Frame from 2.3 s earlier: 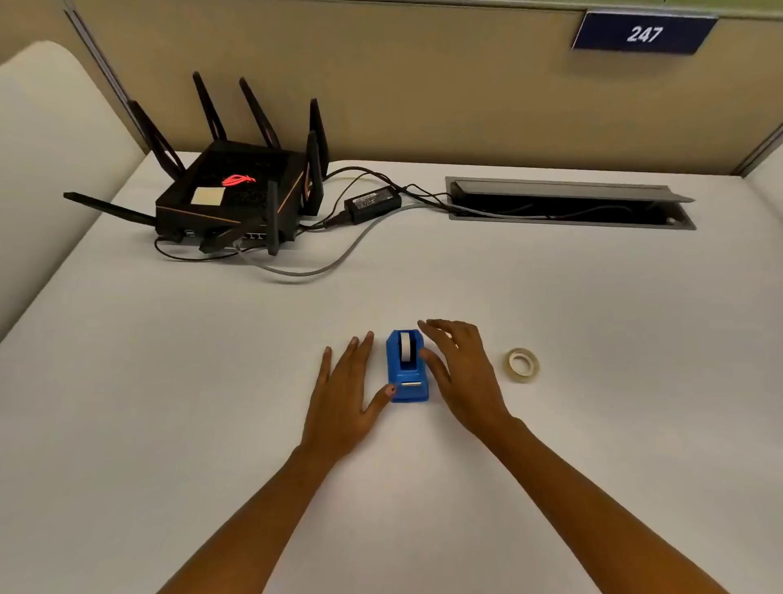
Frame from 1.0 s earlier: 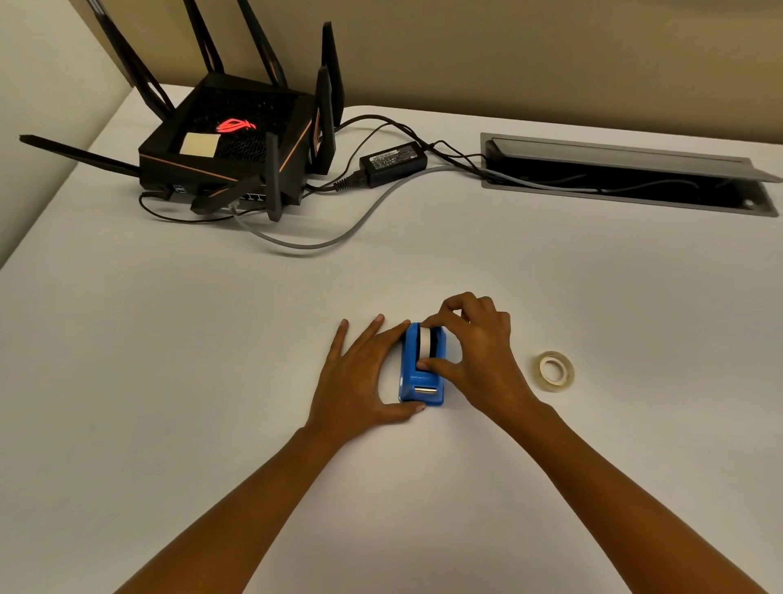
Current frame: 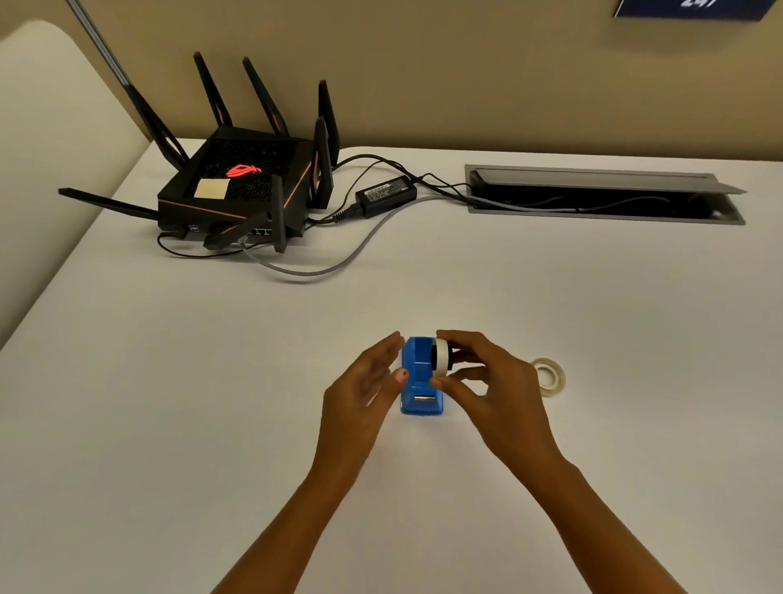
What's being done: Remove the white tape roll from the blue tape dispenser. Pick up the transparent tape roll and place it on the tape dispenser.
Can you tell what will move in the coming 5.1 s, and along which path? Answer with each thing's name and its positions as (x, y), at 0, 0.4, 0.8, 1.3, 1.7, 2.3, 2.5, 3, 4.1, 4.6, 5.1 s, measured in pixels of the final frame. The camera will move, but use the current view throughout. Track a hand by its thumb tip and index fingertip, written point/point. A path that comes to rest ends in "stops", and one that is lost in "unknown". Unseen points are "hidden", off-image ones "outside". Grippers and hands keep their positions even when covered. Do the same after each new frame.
white tape roll: (442, 358) (428, 385) (436, 417) (450, 454) (450, 464) (466, 489) (461, 477) (483, 470) (625, 402) (627, 409) (630, 418)
black tape spindle: (442, 358) (430, 380) (432, 399) (448, 418) (449, 421) (443, 429) (437, 418) (449, 399) (440, 392) (450, 395) (454, 403)
left hand: (412, 379)/(402, 338) (434, 398)/(421, 352) (443, 423)/(431, 370) (444, 435)/(449, 409) (443, 441)/(449, 398) (462, 457)/(456, 402) (457, 444)/(446, 388) (461, 412)/(455, 367) (437, 397)/(440, 371) (445, 401)/(448, 376) (450, 408)/(453, 383)
right hand: (432, 380)/(441, 335) (438, 403)/(439, 360) (446, 416)/(447, 380) (454, 431)/(457, 420) (454, 428)/(460, 426) (452, 432)/(467, 430) (458, 429)/(463, 416) (461, 431)/(472, 376) (622, 409)/(606, 373) (570, 404)/(579, 360) (531, 394)/(547, 358)

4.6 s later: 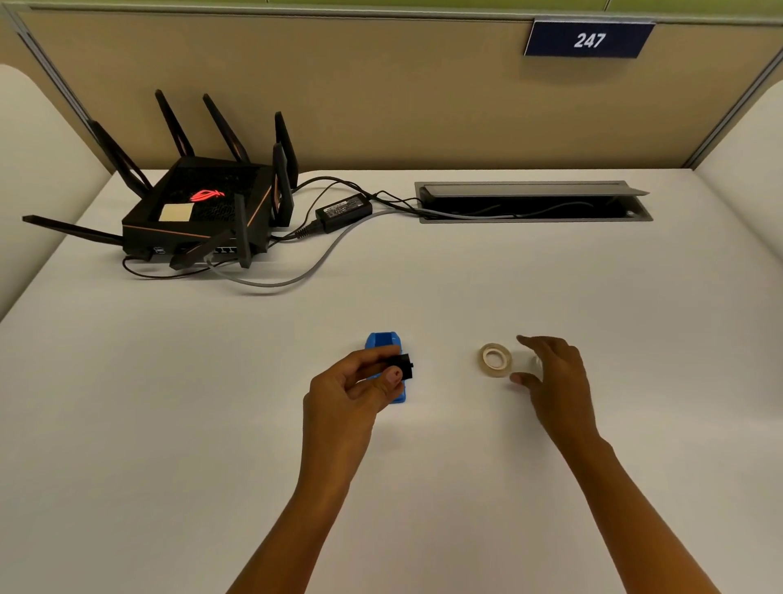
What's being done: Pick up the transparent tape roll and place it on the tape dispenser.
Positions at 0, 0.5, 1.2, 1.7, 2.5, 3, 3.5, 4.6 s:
transparent yellowish tape roll: (494, 359) (488, 359) (431, 381) (408, 388) (406, 397) (416, 394) (416, 397) (422, 370)
black tape spindle: (400, 366) (404, 372) (404, 376) (398, 381) (401, 384) (410, 385) (416, 388) (417, 368)
left hand: (397, 373)/(397, 350) (401, 378)/(402, 355) (401, 377)/(403, 351) (399, 387)/(398, 355) (402, 395)/(397, 366) (413, 396)/(407, 366) (412, 396)/(408, 369) (400, 385)/(380, 349)
right hand: (516, 379)/(519, 340) (482, 375)/(493, 341) (428, 411)/(437, 356) (406, 418)/(418, 357) (409, 426)/(414, 364) (416, 423)/(420, 364) (416, 424)/(417, 368) (417, 383)/(426, 339)

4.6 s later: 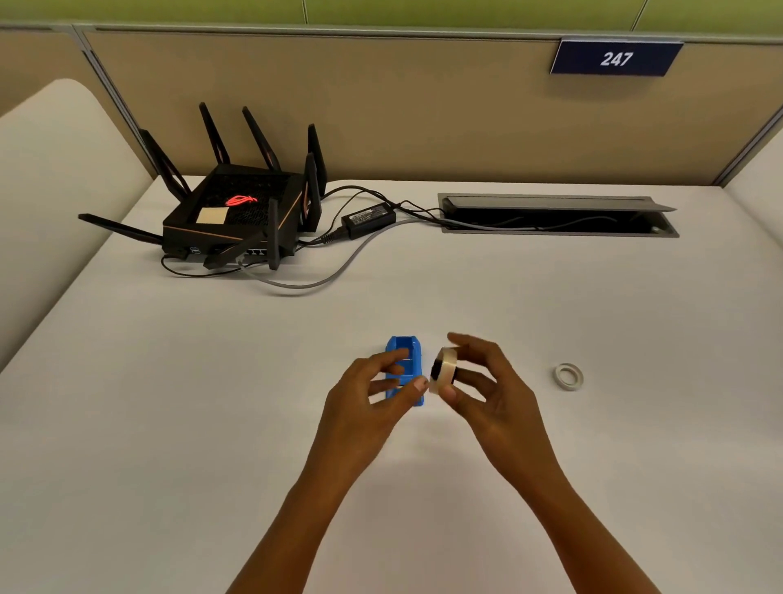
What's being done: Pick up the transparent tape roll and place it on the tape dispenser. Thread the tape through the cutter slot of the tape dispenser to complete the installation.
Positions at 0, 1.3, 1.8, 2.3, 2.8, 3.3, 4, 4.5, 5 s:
transparent yellowish tape roll: (445, 369) (404, 352) stops
black tape spindle: (439, 369) (408, 354) stops
left hand: (423, 384)/(403, 349) (413, 374)/(384, 347) unknown
right hand: (438, 383)/(449, 341) (406, 368)/(404, 338) unknown

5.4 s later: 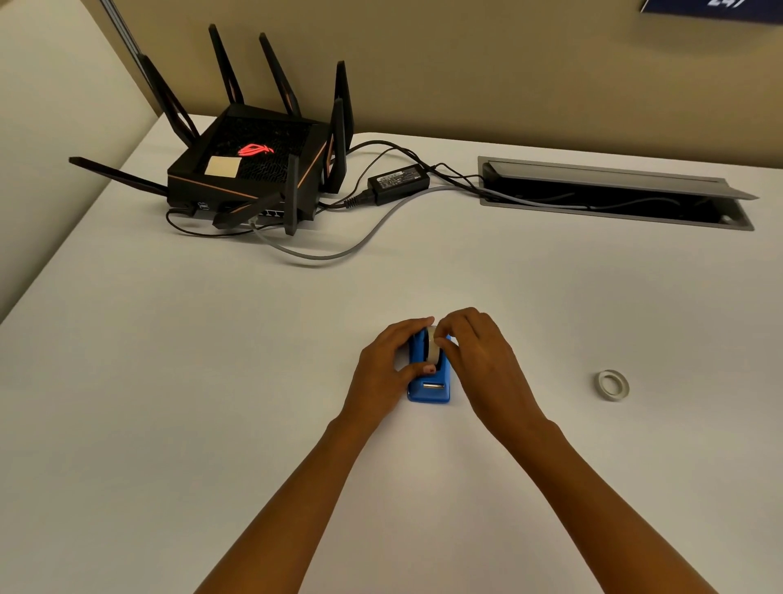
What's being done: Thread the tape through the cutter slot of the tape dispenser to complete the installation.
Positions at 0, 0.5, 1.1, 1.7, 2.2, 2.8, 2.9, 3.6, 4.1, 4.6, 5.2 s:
right hand: (443, 343)/(446, 337) (445, 315)/(446, 315) (441, 314)/(438, 307) (438, 332)/(435, 323) (439, 370)/(437, 354) (443, 409)/(438, 389) (442, 420)/(439, 392) (434, 437)/(433, 415) (432, 421)/(430, 424) (431, 410)/(434, 426) (433, 413)/(430, 415)

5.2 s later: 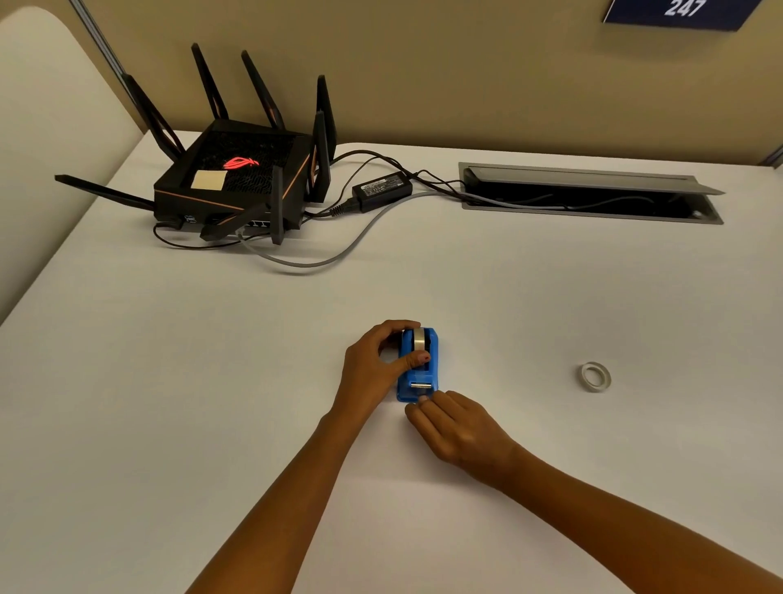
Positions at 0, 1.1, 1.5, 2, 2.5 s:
left hand: (425, 352)/(414, 325) (423, 348)/(411, 325) (425, 347)/(414, 326) (429, 345)/(416, 325) (418, 333)/(413, 317)
right hand: (422, 411)/(419, 413) (414, 398)/(448, 347) (407, 399)/(450, 342) (410, 401)/(454, 345) (475, 386)/(481, 369)

